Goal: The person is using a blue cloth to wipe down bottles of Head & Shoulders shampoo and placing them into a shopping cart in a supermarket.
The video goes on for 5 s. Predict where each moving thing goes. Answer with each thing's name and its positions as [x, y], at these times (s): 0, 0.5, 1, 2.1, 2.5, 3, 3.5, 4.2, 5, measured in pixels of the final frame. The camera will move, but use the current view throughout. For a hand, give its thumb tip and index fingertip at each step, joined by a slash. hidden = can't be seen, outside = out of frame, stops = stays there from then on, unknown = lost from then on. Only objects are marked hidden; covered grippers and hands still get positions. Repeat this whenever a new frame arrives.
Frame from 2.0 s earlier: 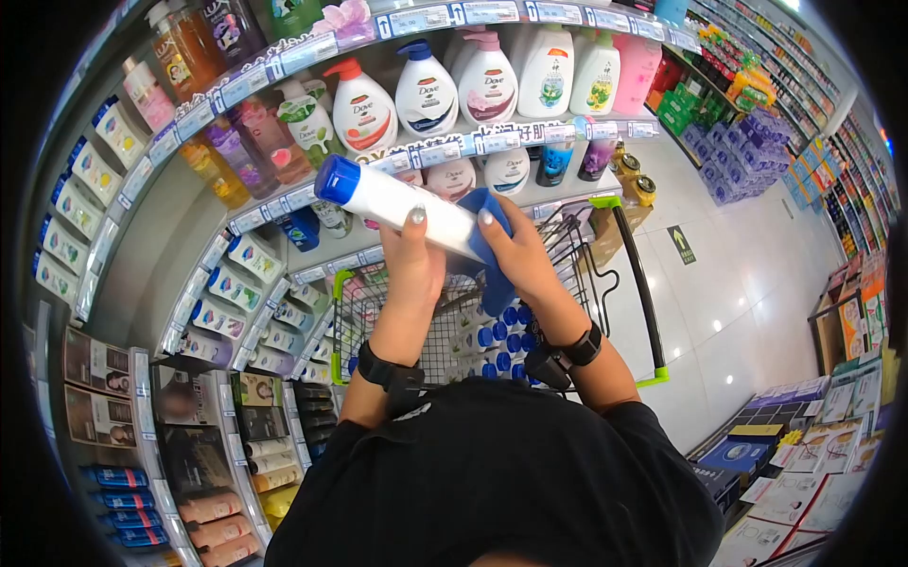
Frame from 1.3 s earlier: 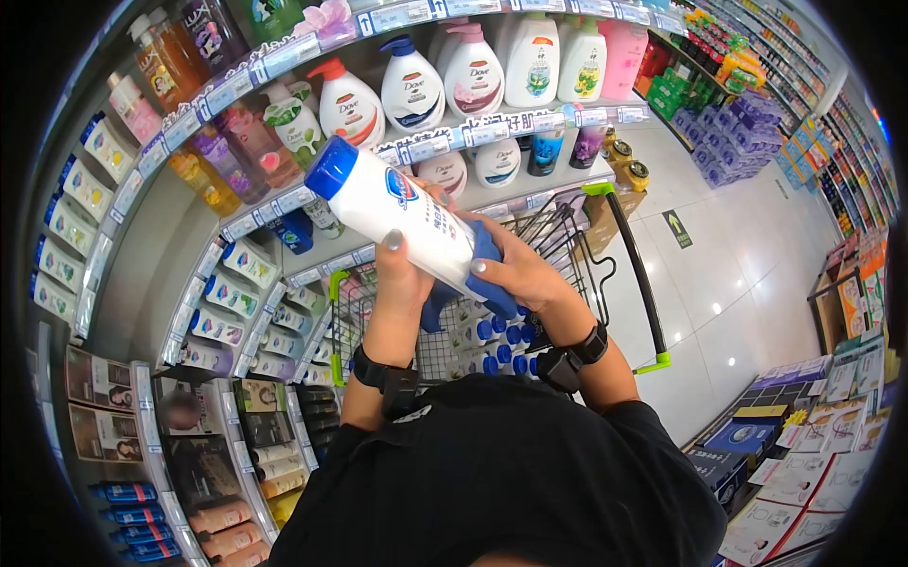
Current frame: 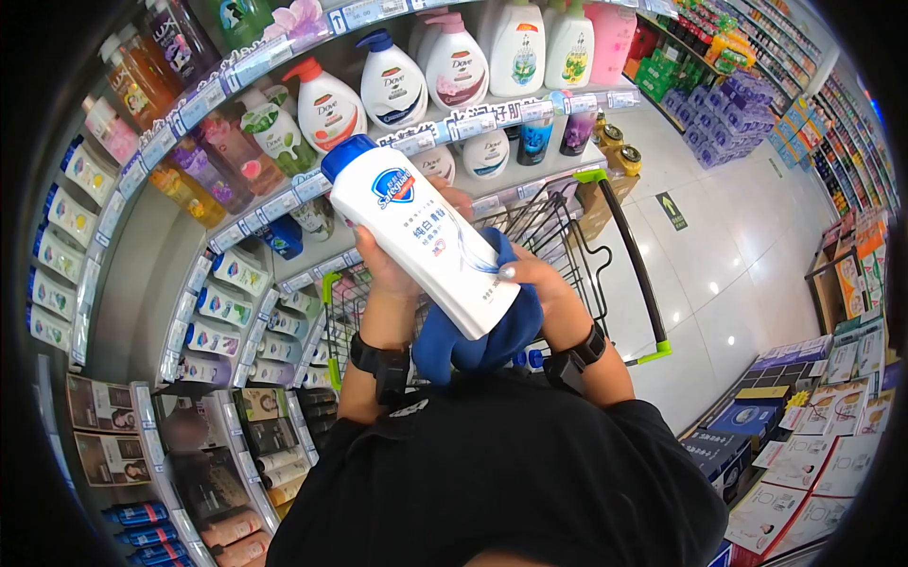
white Safeguard bottle with blue cap and blue swirl label: [423, 237] [434, 196] [494, 253] [455, 208] [452, 216] [461, 226] [413, 199] [474, 215] [489, 215]
blue cloth: [485, 333] [512, 243] [551, 252] [494, 186] [492, 218] [511, 186] [465, 228] [526, 162] [540, 213]
left hand: [347, 226]/[439, 180] [418, 184]/[435, 168] [479, 247]/[498, 228] [462, 218]/[445, 186] [456, 222]/[438, 183] [455, 230]/[458, 193] [375, 193]/[419, 169] [482, 220]/[465, 174] [499, 245]/[472, 189]
right hand: [504, 269]/[458, 244] [490, 246]/[497, 202] [559, 176]/[578, 171] [477, 225]/[499, 160] [481, 231]/[506, 179] [482, 238]/[525, 163] [456, 283]/[457, 215] [507, 216]/[539, 134] [534, 202]/[540, 162]

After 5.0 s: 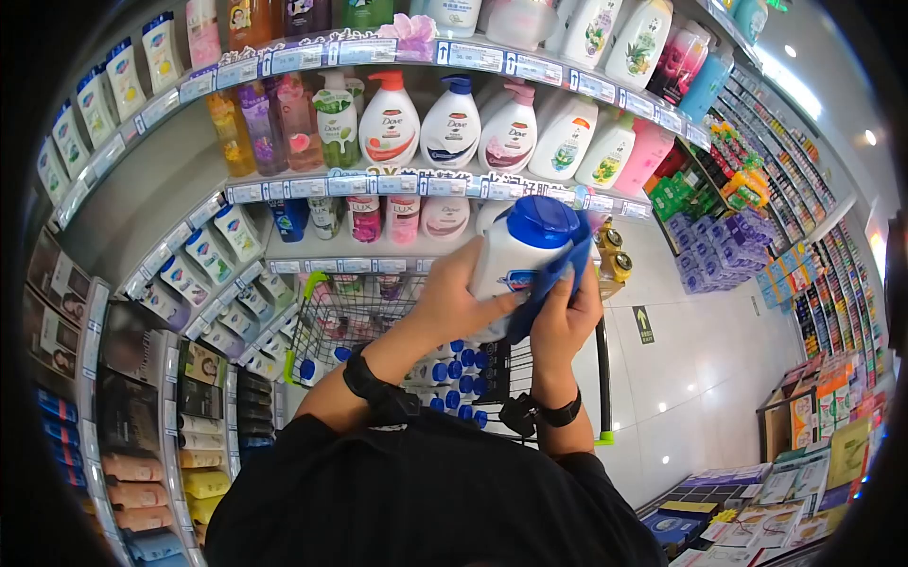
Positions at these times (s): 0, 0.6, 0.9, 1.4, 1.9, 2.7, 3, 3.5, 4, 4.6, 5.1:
white Safeguard bottle with blue cap and blue swirl label: [516, 266] [426, 232] [422, 246] [439, 239] [441, 241] [460, 257] [467, 255] [463, 257] [465, 264] [444, 266] [398, 245]
blue cloth: [556, 278] [480, 309] [454, 292] [459, 258] [453, 276] [468, 288] [472, 286] [465, 301] [460, 316] [456, 317] [440, 354]
left hand: [516, 293]/[510, 242] [395, 201]/[436, 209] [400, 217]/[438, 225] [450, 239]/[465, 227] [460, 248]/[475, 222] [476, 267]/[485, 239] [478, 262]/[492, 238] [475, 265]/[486, 249] [471, 278]/[483, 255] [435, 279]/[458, 235] [337, 230]/[423, 208]
right hand: [556, 267]/[569, 239] [523, 301]/[508, 285] [451, 343]/[454, 281] [437, 298]/[464, 224] [445, 293]/[455, 230] [458, 294]/[475, 237] [450, 293]/[487, 236] [454, 296]/[499, 245] [456, 307]/[493, 244] [465, 299]/[479, 250] [468, 301]/[453, 293]

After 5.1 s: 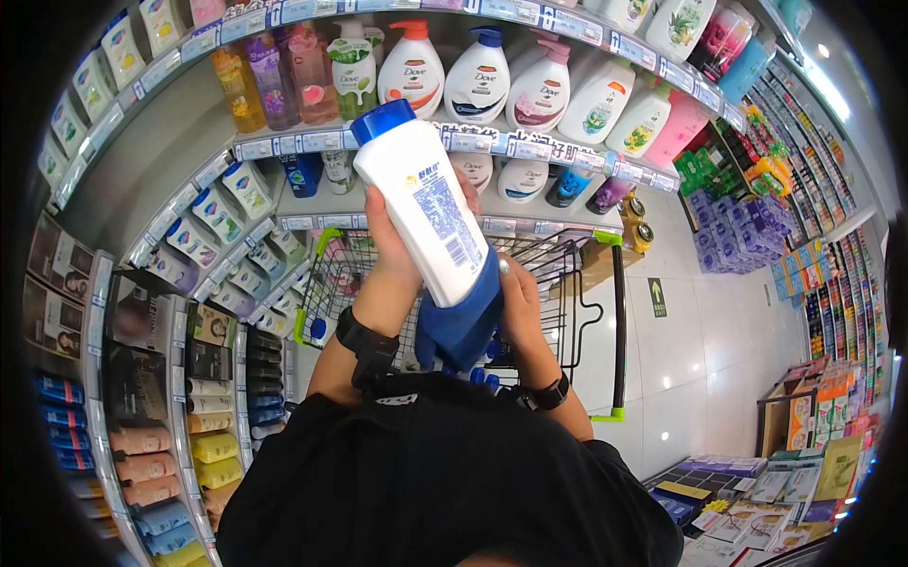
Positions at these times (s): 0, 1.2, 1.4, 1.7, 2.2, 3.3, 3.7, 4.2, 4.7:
white Safeguard bottle with blue cap and blue swirl label: [423, 206] [489, 284] [498, 304] [467, 330] [408, 316] [356, 295] [354, 297] stops
blue cloth: [461, 323] [531, 287] [526, 315] [512, 318] [424, 328] [374, 261] [354, 304] [373, 288] [424, 326]
left hand: [353, 188]/[451, 165] [510, 261]/[515, 239] [529, 290]/[525, 265] [494, 315]/[487, 296] [404, 319]/[416, 296] [353, 285]/[355, 274] [335, 287]/[337, 285] [347, 293]/[347, 286] [356, 301]/[349, 285]
right hand: [494, 268]/[477, 258] [536, 283]/[549, 258] [545, 285]/[550, 259] [505, 302]/[509, 276] [416, 310]/[420, 285] [361, 286]/[361, 272] [344, 293]/[347, 280] [358, 292]/[358, 282] [443, 305]/[457, 308]

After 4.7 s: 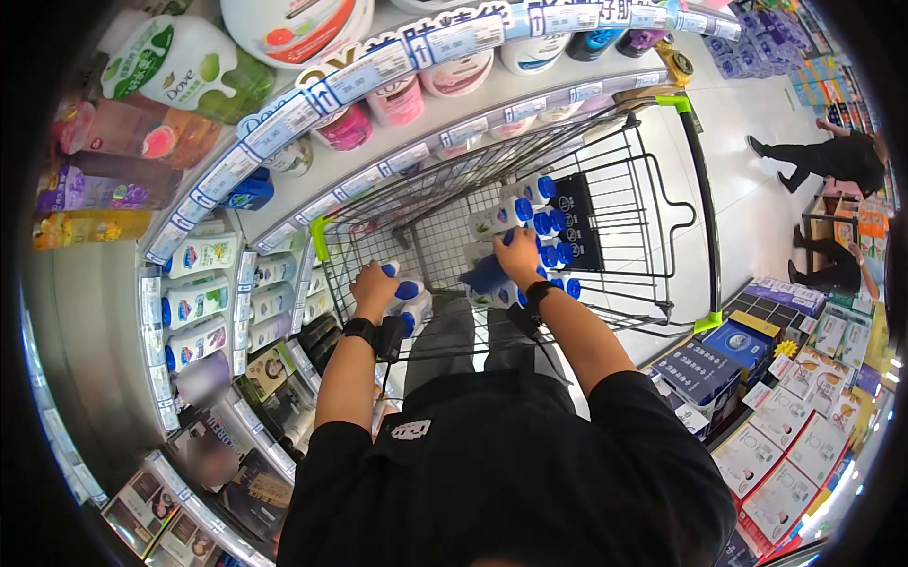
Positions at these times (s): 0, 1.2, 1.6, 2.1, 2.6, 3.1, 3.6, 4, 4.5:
blue cloth: [485, 274] [489, 279] [484, 298] [522, 291] [561, 492] [553, 543] outside outside outside
white Safeguard bottle with blue cap and green aloe label: hidden [480, 256] [478, 263] [475, 291] [561, 508] [533, 534] outside outside outside
left hand: [394, 280]/[375, 265] [470, 250]/[486, 259] [476, 289]/[484, 277] [468, 318]/[458, 286] [597, 528]/[636, 507] [524, 550]/[523, 523] outside outside outside/[527, 556]
right hand: [496, 240]/[512, 234] [490, 259]/[495, 259] [489, 269]/[491, 275] [538, 254]/[540, 254] [547, 495]/[530, 470] [525, 548]/[514, 528] outside [464, 561]/outside outside

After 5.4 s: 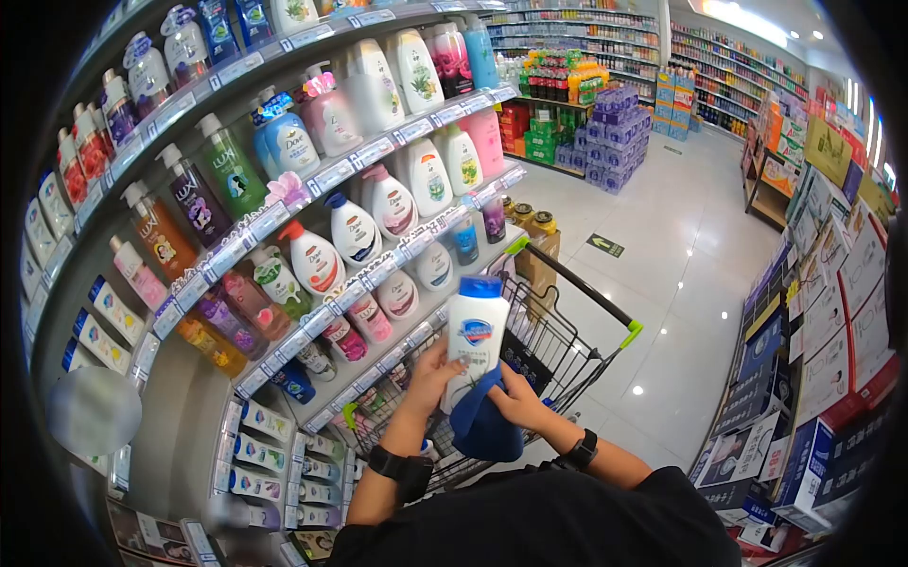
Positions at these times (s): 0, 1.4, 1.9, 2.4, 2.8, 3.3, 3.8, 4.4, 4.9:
blue cloth: [485, 421] [532, 397] [544, 374] [547, 366] [539, 366] [550, 368] [536, 366] [543, 360] [563, 372]
white Safeguard bottle with blue cap and green aloe label: [474, 347] [533, 352] [544, 345] [537, 341] [535, 343] [538, 349] [533, 341] [540, 340] [572, 343]
left hand: [467, 360]/[468, 334] [524, 351]/[513, 344] [534, 340]/[526, 304] [537, 324]/[500, 290] [512, 307]/[512, 300] [497, 316]/[511, 301] [516, 304]/[519, 299] [521, 303]/[522, 296] [559, 319]/[544, 299]
right hand: [484, 387]/[483, 360] [544, 340]/[525, 345] [553, 343]/[537, 336] [541, 358]/[534, 328] [532, 366]/[540, 321] [550, 355]/[535, 332] [533, 362]/[538, 328] [539, 354]/[538, 321] [582, 329]/[562, 331]

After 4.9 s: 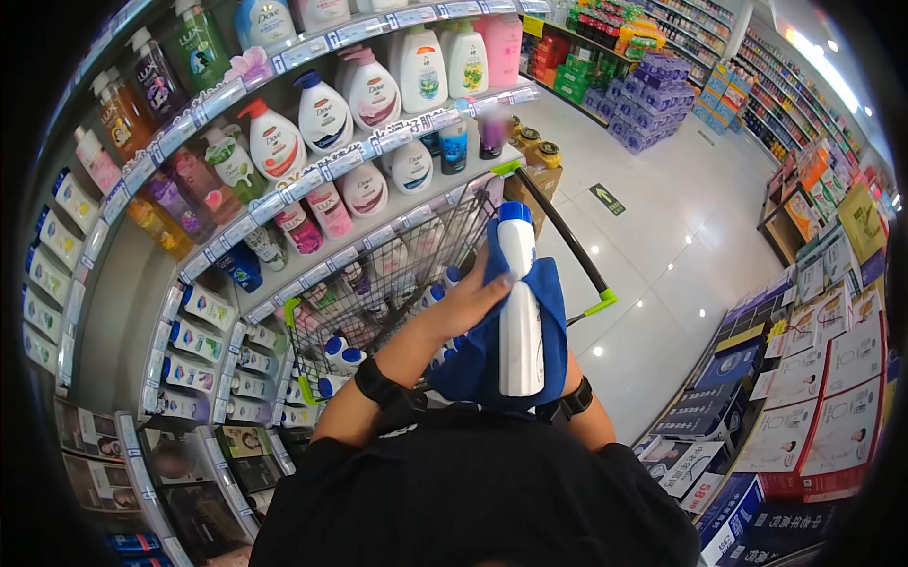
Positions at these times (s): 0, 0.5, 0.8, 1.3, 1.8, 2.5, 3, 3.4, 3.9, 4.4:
blue cloth: [497, 333] [499, 331] [522, 346] [495, 347] [484, 344] [467, 345] [456, 361] [471, 353] [422, 352] [345, 401]
white Safeguard bottle with blue cap and green aloe label: [519, 301] [507, 325] [536, 310] [497, 323] [491, 317] [462, 309] [463, 283] [492, 296] [412, 288] [323, 324]
left hand: [507, 269]/[502, 235] [510, 254]/[513, 234] [530, 321]/[509, 246] [493, 291]/[478, 257] [435, 280]/[414, 237] [460, 270]/[454, 238] [473, 260]/[471, 218] [512, 289]/[505, 230] [410, 257]/[420, 225] [302, 276]/[311, 260]
right hand: [536, 289]/[513, 282] [518, 301]/[496, 299] [542, 317]/[531, 292] [506, 295]/[482, 293] [492, 303]/[466, 302] [457, 341]/[456, 296] [462, 372]/[447, 320] [501, 329]/[477, 292] [422, 337]/[423, 302] [343, 407]/[340, 347]

